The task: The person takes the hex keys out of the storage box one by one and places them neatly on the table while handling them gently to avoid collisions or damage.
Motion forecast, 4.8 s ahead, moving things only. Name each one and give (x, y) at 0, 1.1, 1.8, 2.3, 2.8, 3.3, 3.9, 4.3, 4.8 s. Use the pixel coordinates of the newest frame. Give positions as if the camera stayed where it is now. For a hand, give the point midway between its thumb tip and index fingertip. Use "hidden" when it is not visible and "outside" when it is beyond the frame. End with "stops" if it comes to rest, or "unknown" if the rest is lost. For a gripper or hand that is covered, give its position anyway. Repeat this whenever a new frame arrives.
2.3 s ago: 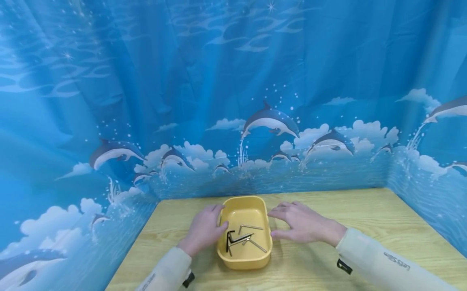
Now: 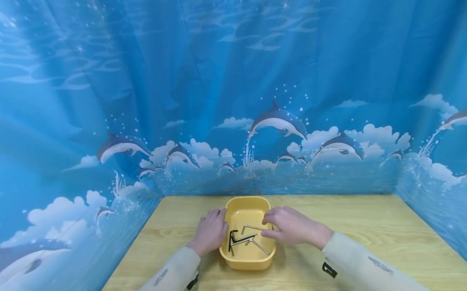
thin silver hex key: (252, 228) (252, 228) (252, 228) (250, 228) (247, 228) (245, 228) (252, 222) (253, 221) (260, 219)
right hand: (261, 230) (245, 222) (254, 225) (258, 223) (256, 228) (253, 227) (256, 218) (254, 220) (263, 218)

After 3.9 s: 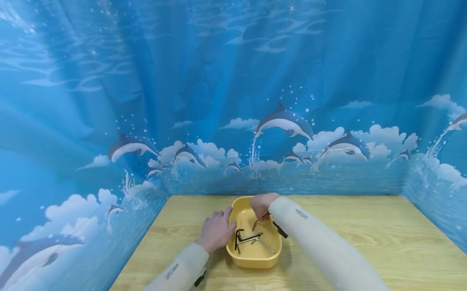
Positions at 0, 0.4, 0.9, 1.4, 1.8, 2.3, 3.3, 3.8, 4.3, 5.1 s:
thin silver hex key: (259, 220) (260, 219) (266, 216) (275, 220) (287, 218) (292, 223) (290, 229) (292, 230) (289, 230) (286, 228)
right hand: (262, 218) (260, 219) (269, 217) (276, 222) (288, 222) (295, 227) (294, 233) (297, 236) (292, 233) (290, 229)

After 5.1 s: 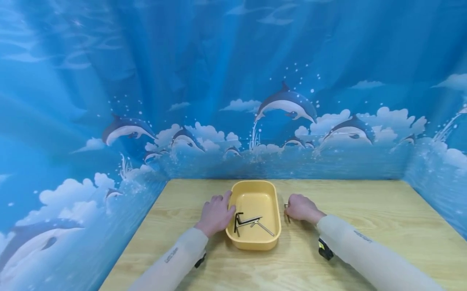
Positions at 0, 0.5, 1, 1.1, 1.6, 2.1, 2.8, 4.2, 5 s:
silver hex key: (250, 220) (250, 220) (250, 220) (250, 220) (250, 220) (250, 220) (248, 220) (254, 213) (270, 206)
right hand: (290, 213) (288, 213) (289, 209) (288, 207) (266, 205) (247, 213) (251, 217) (252, 215) (273, 208)

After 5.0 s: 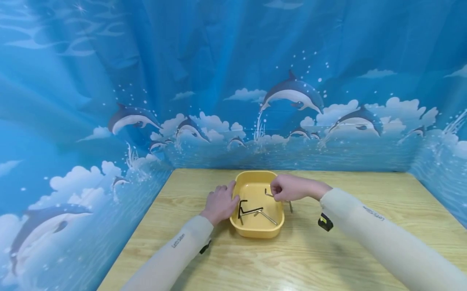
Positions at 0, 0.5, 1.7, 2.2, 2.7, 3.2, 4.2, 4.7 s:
silver hex key: (274, 196) (291, 196) (304, 205) (307, 207) (305, 204) (303, 202) stops
right hand: (276, 198) (293, 199) (308, 209) (314, 212) (310, 209) (307, 207) (303, 204) (289, 191)

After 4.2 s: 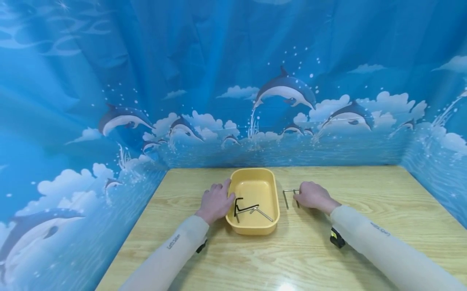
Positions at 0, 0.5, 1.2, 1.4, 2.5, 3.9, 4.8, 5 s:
silver hex key: (263, 213) (263, 213) (263, 213) (263, 213) (254, 209) (252, 198) (249, 190) (250, 189)
right hand: (298, 199) (284, 187) (257, 193) (256, 198) (257, 208) (251, 197) (247, 189) (248, 188)

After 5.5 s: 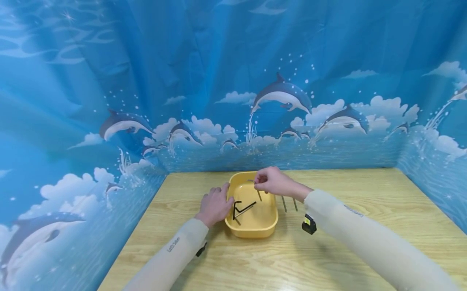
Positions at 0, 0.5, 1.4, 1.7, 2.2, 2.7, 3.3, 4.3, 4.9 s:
silver hex key: (258, 190) (273, 188) (296, 194) (302, 199) (308, 204) (309, 207) (307, 205) (306, 200) (305, 200)
right hand: (254, 188) (269, 186) (292, 191) (299, 195) (306, 203) (308, 205) (315, 214) (313, 209) (311, 208)

